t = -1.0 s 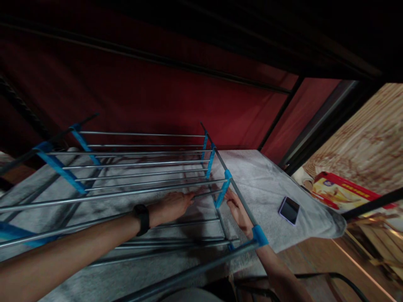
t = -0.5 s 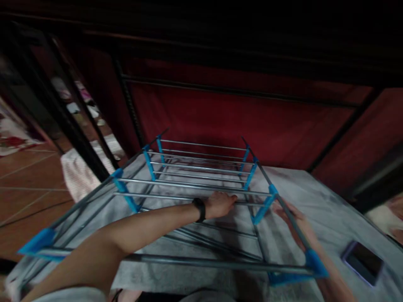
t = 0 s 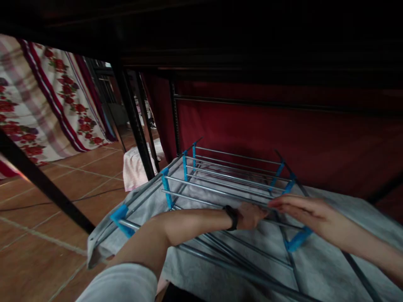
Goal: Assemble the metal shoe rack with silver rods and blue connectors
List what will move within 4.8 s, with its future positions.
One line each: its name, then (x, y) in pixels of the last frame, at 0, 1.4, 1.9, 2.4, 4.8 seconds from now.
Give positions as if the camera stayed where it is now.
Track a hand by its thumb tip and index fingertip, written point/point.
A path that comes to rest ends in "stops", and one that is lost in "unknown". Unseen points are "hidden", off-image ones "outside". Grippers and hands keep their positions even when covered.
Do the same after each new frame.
silver metal rod: (217, 206) (225, 212) (200, 209) (197, 207) (226, 207)
right hand: (285, 208)/(271, 207) (225, 217)/(226, 219) (202, 217)/(203, 214) (200, 212)/(198, 211) (172, 197)/(169, 187)

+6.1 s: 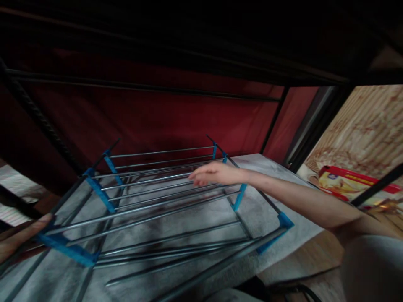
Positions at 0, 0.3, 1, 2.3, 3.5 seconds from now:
metal shoe rack frame with blue connectors: hidden (174, 196) (173, 194) (179, 193) (168, 203)
silver metal rod: (173, 211) (173, 211) (174, 210) (178, 209) (164, 216)
right hand: (200, 179)/(193, 183) (242, 163)/(239, 164) (238, 171)/(235, 175) (240, 172)/(235, 174) (240, 174)/(233, 177)

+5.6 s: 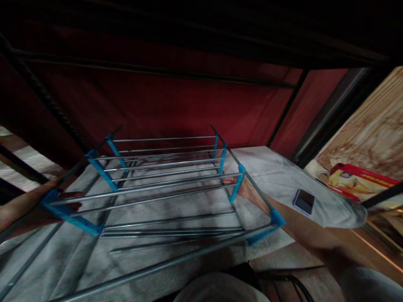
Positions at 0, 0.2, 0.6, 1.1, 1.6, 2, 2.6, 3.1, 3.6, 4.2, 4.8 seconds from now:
bunch of silver metal rods: (173, 236) (173, 236) (173, 236) (173, 236) (173, 236) (179, 237) (176, 249) (170, 252) (172, 252) (169, 243) (169, 243)

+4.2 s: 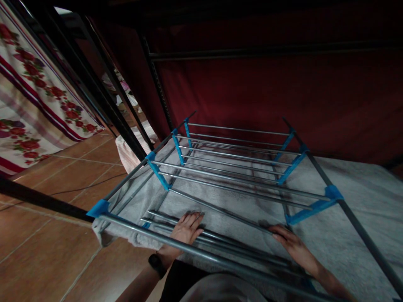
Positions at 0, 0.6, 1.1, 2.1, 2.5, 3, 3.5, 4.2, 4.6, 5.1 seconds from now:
silver metal rod: (219, 209) (218, 205) (219, 209) (213, 200) stops
left hand: (202, 231)/(204, 217) (202, 227)/(205, 217) (202, 227)/(205, 217) (221, 213)/(227, 205) (261, 218)/(271, 213) (255, 214)/(269, 214) (268, 218)/(283, 219) (280, 219)/(287, 216) (280, 218)/(284, 218) (278, 220)/(281, 222)
right hand: (274, 235)/(268, 233) (278, 233)/(270, 226) (275, 236)/(267, 231) (272, 224)/(265, 219) (276, 224)/(268, 219) (288, 226)/(290, 218) (285, 221)/(287, 216) (285, 219)/(285, 215) (285, 220)/(283, 214) (284, 223)/(283, 212)

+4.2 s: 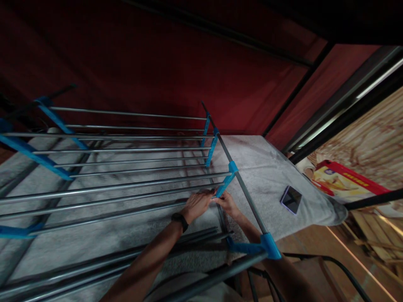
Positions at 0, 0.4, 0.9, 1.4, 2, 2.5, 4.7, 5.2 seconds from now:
silver metal rod: (139, 212) (140, 210) (139, 212) (139, 211) (138, 211) (132, 216) (124, 221) (124, 221)
bunch of silver metal rods: (123, 262) (123, 262) (123, 262) (123, 262) (123, 262) (123, 262) (119, 271) (134, 267)
left hand: (210, 200)/(215, 195) (210, 200)/(214, 198) (209, 201)/(212, 201) (210, 201)/(213, 200) (209, 200)/(211, 201) (211, 205)/(215, 196) (145, 262)/(157, 248) (142, 236)/(150, 225)
right hand: (213, 199)/(213, 195) (214, 200)/(213, 194) (214, 202)/(212, 193) (214, 203)/(212, 193) (212, 204)/(212, 193) (212, 204)/(209, 195) (220, 212)/(218, 204) (220, 211)/(218, 203)

